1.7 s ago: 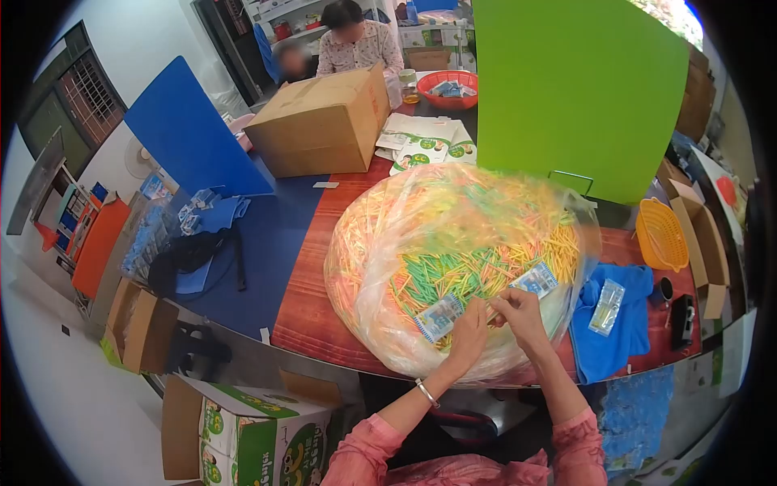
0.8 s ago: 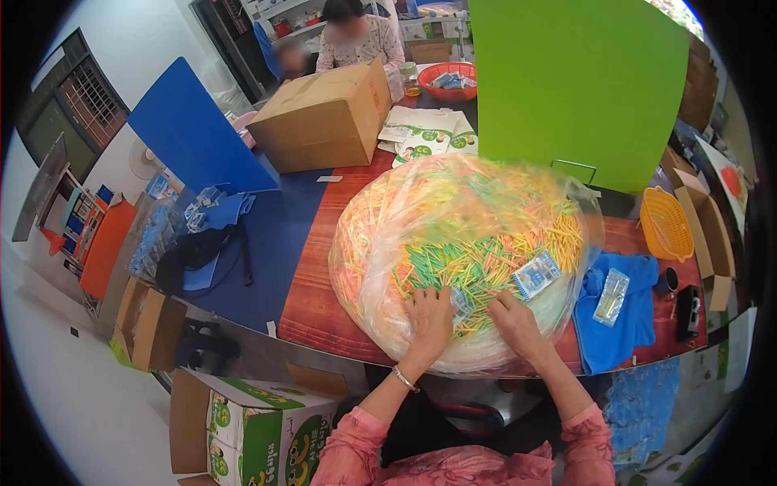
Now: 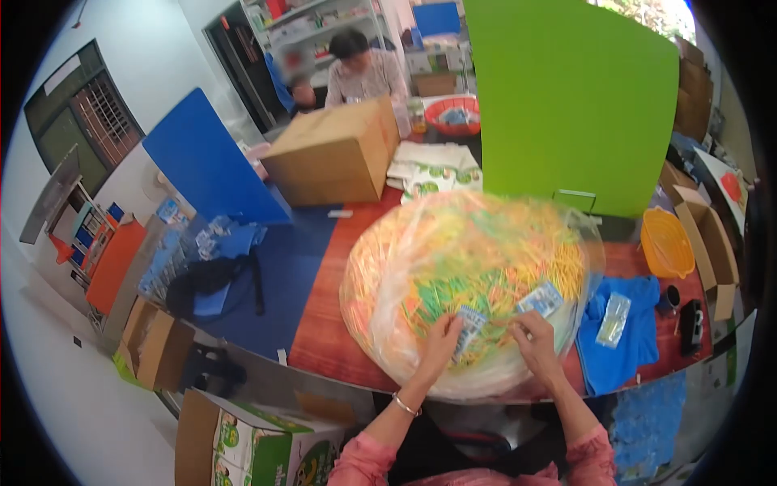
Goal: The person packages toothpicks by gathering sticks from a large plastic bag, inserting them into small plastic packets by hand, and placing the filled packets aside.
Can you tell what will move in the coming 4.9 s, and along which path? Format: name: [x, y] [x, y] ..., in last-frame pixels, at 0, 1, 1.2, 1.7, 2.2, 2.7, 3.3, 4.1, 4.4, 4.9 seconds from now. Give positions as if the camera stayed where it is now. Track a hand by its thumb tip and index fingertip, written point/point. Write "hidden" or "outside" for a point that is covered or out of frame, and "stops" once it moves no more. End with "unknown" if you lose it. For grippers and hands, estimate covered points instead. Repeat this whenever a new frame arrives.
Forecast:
small blue-and-clear plastic packet: [467, 332] [484, 339] [482, 344] [493, 350] [494, 337] [507, 344] [615, 323] [613, 330] stops
small blue-and-clear plastic packet: [539, 301] [539, 301] [539, 301] [539, 301] [539, 301] [539, 301] [539, 301] [523, 328] [483, 340] [451, 337]
bunch of colored toothpicks: [506, 326] [504, 308] [500, 322] [504, 332] hidden hidden hidden hidden hidden hidden
left hand: [461, 318]/[462, 320] [475, 330]/[479, 327] [474, 329]/[479, 324] [485, 342]/[493, 333] [480, 322]/[488, 319] [500, 341]/[505, 333] [532, 306]/[532, 288] [521, 324]/[520, 319] [470, 339]/[471, 343] [441, 334]/[439, 336]
right hand: [513, 326]/[514, 324] [519, 308]/[519, 302] [513, 319]/[514, 313] [510, 324]/[507, 323] [506, 325]/[507, 312] [514, 336]/[512, 328] [621, 313]/[627, 304] [541, 317]/[545, 317] [505, 318]/[509, 324] [485, 310]/[484, 306]

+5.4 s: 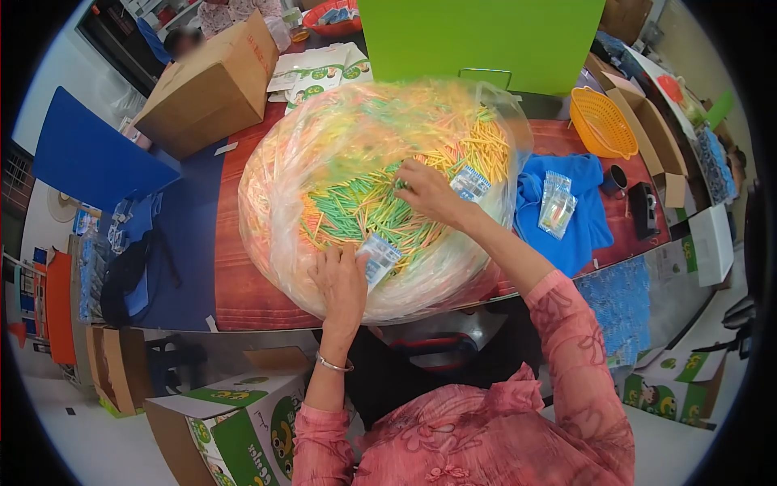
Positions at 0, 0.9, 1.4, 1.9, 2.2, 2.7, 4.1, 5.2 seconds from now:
small blue-and-clear plastic packet: [378, 259] [351, 257] [351, 257] [351, 257] [351, 257] [351, 257] [351, 257] [381, 245]
bunch of colored toothpicks: [399, 183] [417, 190] [397, 221] [410, 240] [407, 237] [405, 239] [395, 224] [420, 216]
left hand: [362, 255]/[350, 245] [385, 208]/[389, 206] [405, 216]/[411, 215] [401, 209]/[418, 212] [409, 216]/[416, 217] [404, 217]/[409, 215] [406, 228]/[407, 220] [378, 252]/[371, 231]
right hand: [399, 191]/[403, 188] [409, 190]/[414, 180] [391, 203]/[389, 193] [402, 212]/[391, 210] [403, 209]/[390, 207] [398, 222]/[389, 206] [407, 226]/[402, 201] [421, 216]/[424, 212]

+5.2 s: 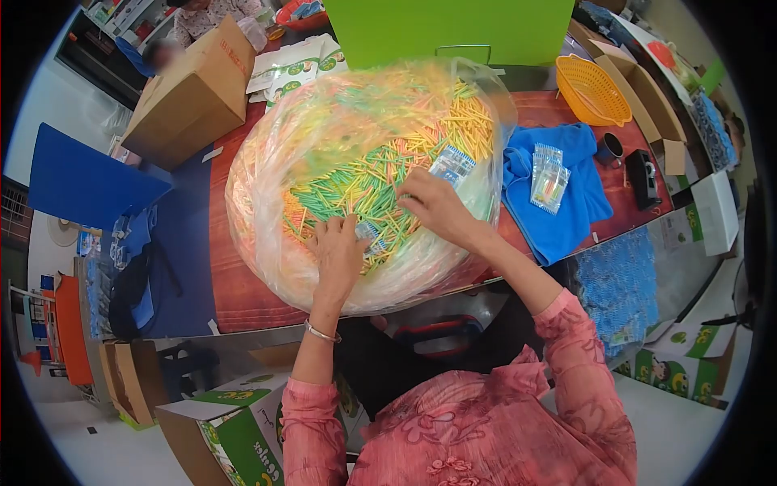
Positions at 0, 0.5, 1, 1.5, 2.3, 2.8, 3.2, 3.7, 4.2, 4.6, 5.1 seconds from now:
small blue-and-clear plastic packet: [363, 234] [360, 246] [378, 241] [379, 241] [392, 233] [389, 224] [416, 215] [550, 192] stops
small blue-and-clear plastic packet: [450, 168] [450, 168] [450, 168] [450, 168] [450, 168] [450, 168] [450, 168] [450, 168] [441, 174] [392, 183] [346, 217]
small blue-and-clear plastic packet: hidden hidden hidden hidden hidden hidden hidden hidden hidden [440, 159] [455, 155]
bunch of colored toothpicks: [399, 202] [412, 191] [412, 181] [393, 213] hidden hidden hidden hidden hidden hidden hidden
left hand: [364, 242]/[353, 221] [355, 236]/[349, 235] [369, 229]/[371, 224] [370, 227]/[375, 223] [368, 215]/[382, 213] [377, 221]/[382, 213] [415, 226]/[415, 219] [439, 175]/[431, 163] [425, 181]/[422, 172] [385, 190]/[384, 178] [340, 216]/[348, 228]
right hand: [401, 202]/[404, 197] [411, 199]/[412, 193] [409, 190]/[408, 183] [400, 212]/[398, 203] [389, 216]/[387, 191] [395, 209]/[394, 199] [427, 209]/[425, 206] [554, 175]/[562, 165] [494, 178]/[500, 152] [455, 161]/[454, 143] [400, 215]/[399, 213]

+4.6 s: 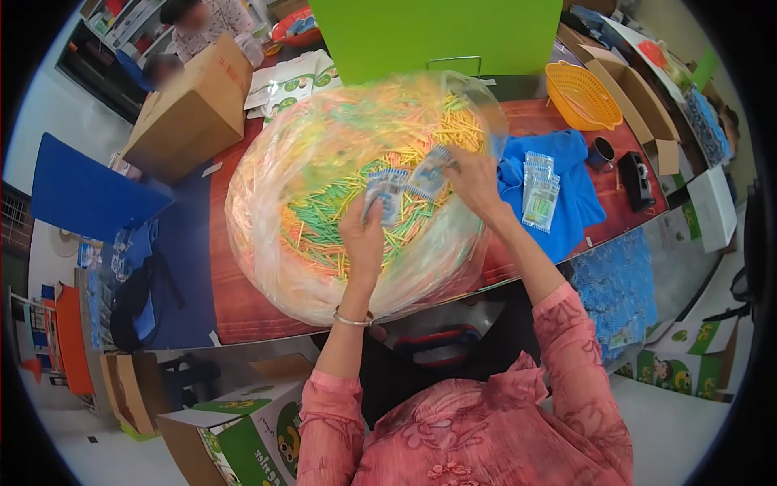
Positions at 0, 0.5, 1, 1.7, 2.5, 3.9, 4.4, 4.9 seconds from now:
small blue-and-clear plastic packet: [385, 197] [341, 230] [346, 238] [342, 231] stops
small blue-and-clear plastic packet: [431, 171] [447, 167] stops
bunch of colored toothpicks: hidden hidden hidden [379, 207] [393, 205] [384, 235] [382, 233] [379, 230]
left hand: [378, 203]/[377, 192] [336, 229]/[343, 241] [334, 242]/[326, 228] [365, 199]/[362, 188] [388, 206]/[402, 208] [385, 211]/[393, 213] [389, 215]/[397, 220] [389, 221]/[397, 222]
right hand: [446, 173]/[444, 156] [394, 227]/[393, 226] [386, 240]/[391, 236] [385, 214]/[386, 201] [380, 200]/[392, 203] [396, 262]/[364, 197] [395, 261]/[363, 200] [394, 263]/[362, 216]

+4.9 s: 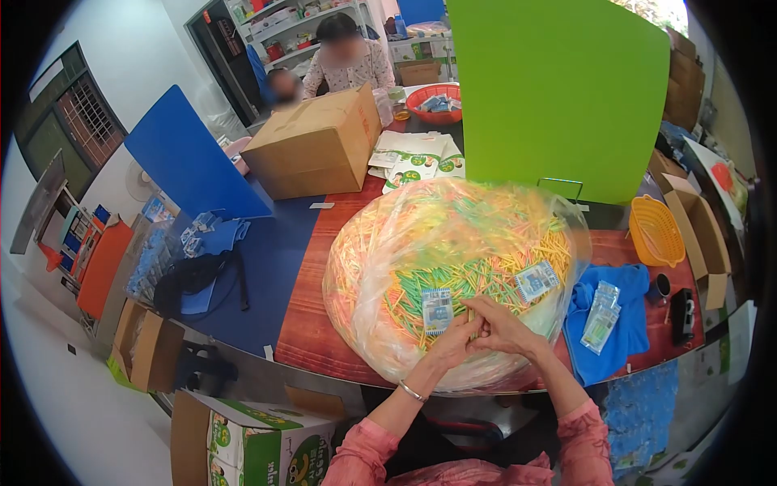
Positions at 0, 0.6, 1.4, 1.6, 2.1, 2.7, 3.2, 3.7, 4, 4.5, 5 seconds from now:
bunch of colored toothpicks: [471, 320] [466, 317] [461, 316] [466, 313] [471, 313] [477, 315] [455, 310] [476, 328] [474, 322] [525, 279] hidden
left hand: [481, 314]/[487, 317] [476, 316]/[480, 316] [471, 315]/[476, 316] [472, 312]/[476, 313] [477, 316]/[482, 311] [482, 319]/[483, 312] [463, 312]/[466, 310] [487, 329]/[483, 309] [478, 324]/[478, 330] [437, 316]/[422, 297] [442, 303]/[442, 301]
right hand: [475, 349]/[464, 304] [474, 346]/[464, 304] [468, 344]/[460, 301] [473, 333]/[471, 293] [485, 313]/[485, 304] [489, 313]/[489, 317] [494, 301]/[494, 300] [479, 322]/[478, 324] [479, 314]/[476, 317] [527, 281]/[529, 279] [536, 286]/[539, 281]

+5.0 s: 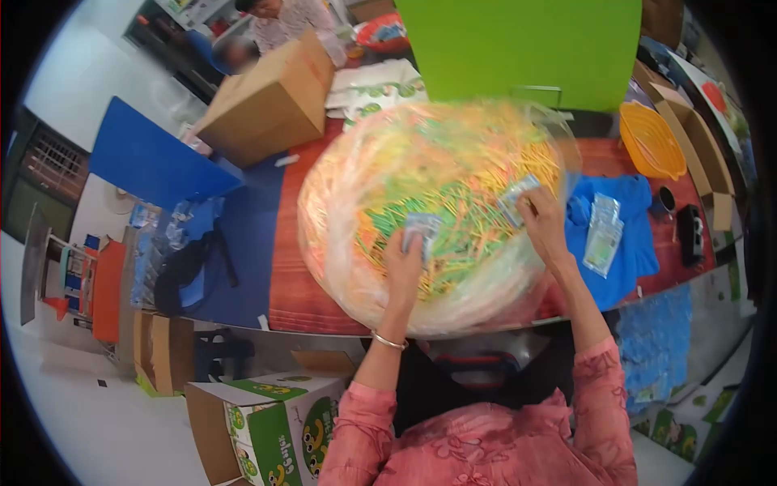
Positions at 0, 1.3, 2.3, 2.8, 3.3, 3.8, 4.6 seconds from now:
small blue-and-clear plastic packet: [420, 234] [466, 267] [573, 248] [602, 246] stops
small blue-and-clear plastic packet: [520, 198] [520, 198] [520, 198] [528, 197] [499, 246] [405, 277] [411, 269]
left hand: [419, 237]/[419, 235] [452, 247]/[464, 246] [471, 244]/[472, 236] [518, 204]/[510, 184] [504, 252]/[498, 244] [395, 270]/[403, 282] [398, 260]/[402, 265]
right hand: [522, 204]/[524, 198] [470, 246]/[469, 239] [574, 236]/[576, 224] [606, 238]/[616, 220] [515, 243]/[518, 236] [456, 249]/[459, 247] [446, 255]/[446, 251]

